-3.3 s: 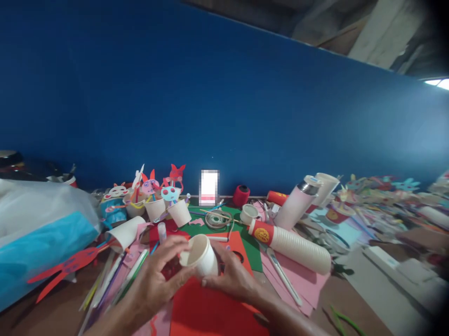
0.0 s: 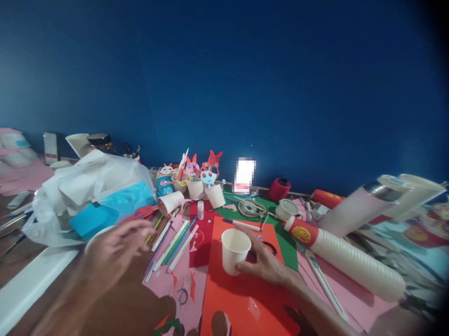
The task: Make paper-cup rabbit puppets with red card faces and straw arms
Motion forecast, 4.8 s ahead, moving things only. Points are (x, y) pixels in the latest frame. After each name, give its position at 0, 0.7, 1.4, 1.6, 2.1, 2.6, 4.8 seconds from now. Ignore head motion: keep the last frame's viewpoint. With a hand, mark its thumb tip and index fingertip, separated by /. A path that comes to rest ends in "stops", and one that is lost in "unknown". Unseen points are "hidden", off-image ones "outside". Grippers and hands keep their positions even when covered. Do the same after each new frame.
plain white paper cup: (235, 251) (233, 258) (231, 259) (231, 259) (232, 250) (233, 250) (242, 241)
paper cup with straw arms: (172, 202) (172, 202) (155, 192) (152, 194) (179, 191) (179, 192) (179, 199)
left hand: (144, 231)/(145, 226) (172, 207)/(169, 201) (154, 205)/(151, 197) (149, 204)/(147, 202) (172, 208)/(174, 210) (176, 205)/(174, 211) unknown
right hand: (239, 267)/(238, 224) (241, 276)/(236, 230) (241, 276)/(232, 233) (241, 274)/(233, 233) (237, 266)/(237, 228) (238, 265)/(237, 228) (246, 259)/(246, 219)

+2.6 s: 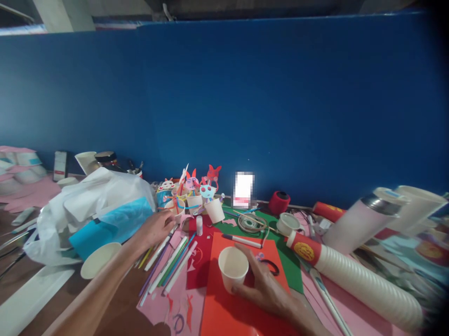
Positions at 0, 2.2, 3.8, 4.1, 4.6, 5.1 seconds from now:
plain white paper cup: (233, 269) (243, 259) stops
paper cup with straw arms: (178, 207) (178, 215) hidden (195, 286) (228, 288) (226, 279)
red card rabbit face: hidden hidden (229, 228) (237, 225) (240, 224) (238, 220)
right hand: (237, 286)/(237, 244) (245, 279)/(244, 234) (242, 228)/(240, 234) (246, 224)/(246, 230) (248, 225)/(248, 231) (245, 227)/(245, 234)

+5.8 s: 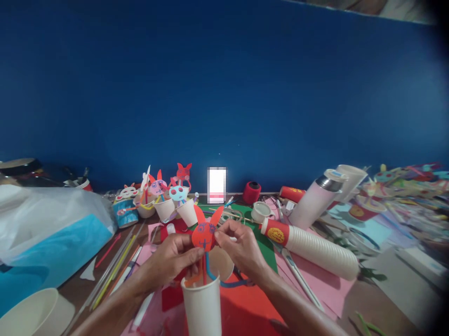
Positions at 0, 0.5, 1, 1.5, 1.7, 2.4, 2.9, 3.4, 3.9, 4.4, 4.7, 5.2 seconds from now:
paper cup with straw arms: (202, 304) (200, 304) (196, 311) (197, 317) (195, 316) (200, 302) (202, 307) (174, 259) (179, 247) (180, 251) stops
red card rabbit face: (204, 235) (207, 235) (209, 237) (209, 239) (208, 240) (205, 233) (204, 236) (165, 206) (158, 202) (162, 204) stops
left hand: (207, 251)/(204, 262) (209, 250)/(205, 264) (210, 253)/(201, 267) (209, 255)/(205, 266) (210, 256)/(207, 266) (209, 248)/(205, 258) (208, 249)/(205, 261) (169, 216)/(169, 225) (165, 211)/(166, 221) (169, 213)/(170, 226) stops
right hand: (218, 233)/(220, 242) (209, 245)/(206, 242) (209, 247)/(207, 242) (211, 248)/(209, 246) (211, 249)/(209, 248) (209, 243)/(207, 240) (210, 246)/(208, 243) (225, 224)/(223, 228) (194, 265)/(201, 242) (190, 269)/(192, 252) stops

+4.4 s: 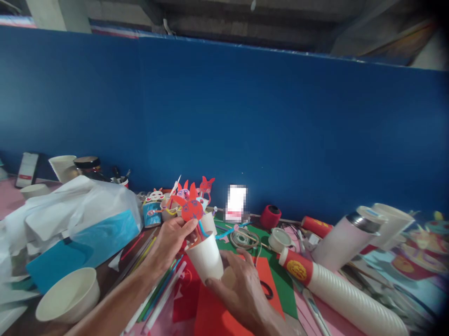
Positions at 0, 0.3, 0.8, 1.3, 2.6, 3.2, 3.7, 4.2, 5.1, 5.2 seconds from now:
paper cup with straw arms: (206, 259) (205, 258) (204, 261) (205, 259) (187, 250) (202, 306) (210, 320) (214, 312) (208, 305) (206, 291)
red card rabbit face: (192, 211) (191, 212) (190, 213) (193, 213) (181, 204) (218, 242) (227, 252) (227, 250) (226, 247) (224, 239)
left hand: (197, 220)/(196, 232) (198, 221)/(196, 233) (196, 223)/(194, 231) (199, 223)/(197, 233) (184, 217)/(180, 225) (218, 256)/(218, 263) (227, 270)/(233, 268) (231, 271)/(228, 278) (225, 262)/(223, 271) (219, 252)/(218, 258)
right hand: (210, 280)/(213, 263) (212, 279)/(213, 261) (211, 282)/(213, 262) (212, 277)/(213, 267) (248, 241)/(246, 232) (238, 246)/(238, 252) (228, 261)/(225, 258) (229, 260)/(227, 259) (226, 254)/(222, 251) (230, 251)/(227, 244)

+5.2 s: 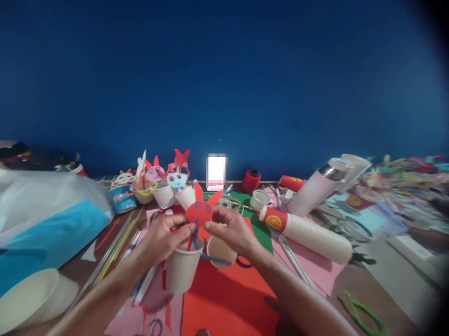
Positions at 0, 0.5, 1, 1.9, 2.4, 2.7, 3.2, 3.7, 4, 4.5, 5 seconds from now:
plain white paper cup: (222, 251) (222, 251) (216, 249) (251, 218) stops
paper cup with straw arms: (183, 266) (110, 222) (106, 222) (137, 235) (112, 228) (116, 225) (126, 223) (138, 237) (132, 240) (152, 249) (152, 250)
red card rabbit face: (199, 213) (80, 164) (65, 165) (123, 178) (82, 168) (98, 168) (118, 171) (137, 180) (133, 180) (158, 187) (153, 184)
white glue stick: (169, 213) (169, 213) (169, 213) (169, 213) (169, 213) (169, 213) (169, 213) (176, 205) (180, 200) (189, 190) (180, 195)
left hand: (195, 227)/(196, 232) (94, 184)/(95, 179) (83, 181)/(83, 178) (134, 195)/(138, 197) (99, 189)/(109, 185) (111, 186)/(116, 185) (123, 184)/(132, 186) (140, 195)/(147, 200) (137, 194)/(146, 200) (161, 200)/(166, 199) (159, 196)/(174, 190)
right hand: (206, 224)/(203, 217) (215, 226)/(211, 217) (218, 261)/(204, 228) (254, 221)/(250, 203) (220, 238)/(215, 222) (208, 253)/(203, 246) (208, 250)/(202, 248) (190, 230)/(187, 220) (166, 224)/(167, 219) (199, 183)/(198, 184) (189, 196)/(186, 191)

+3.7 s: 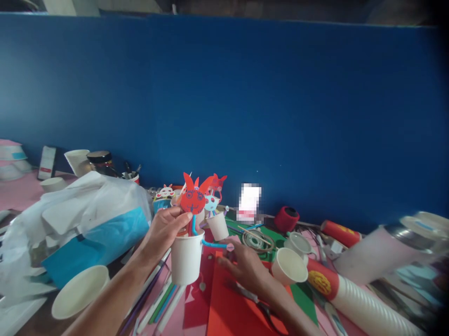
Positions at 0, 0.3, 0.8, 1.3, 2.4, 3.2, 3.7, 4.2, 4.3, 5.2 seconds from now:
paper cup with straw arms: (187, 258) (182, 260) (200, 275) (196, 276) (189, 269) (212, 285) (217, 286) (216, 278) stops
red card rabbit face: (192, 202) (190, 201) (208, 212) (203, 207) (195, 202) (209, 214) (215, 219) stops
white glue stick: (213, 235) (220, 230) (234, 220) (224, 223) (209, 221) (228, 221) (228, 223) (225, 220) (224, 220) hidden
left hand: (193, 216)/(196, 221) (192, 215)/(197, 221) (211, 225)/(213, 224) (208, 221)/(218, 216) (201, 219)/(206, 214) (212, 227)/(215, 216) (219, 233)/(225, 229) (216, 227)/(220, 232) stops
right hand: (223, 261)/(220, 248) (200, 248)/(200, 242) (245, 216)/(241, 216) (233, 226)/(229, 220) (226, 255)/(221, 253) (230, 222)/(221, 218) (225, 226)/(222, 220) (218, 231)/(221, 234) (219, 231)/(220, 237) (219, 234)/(220, 239)

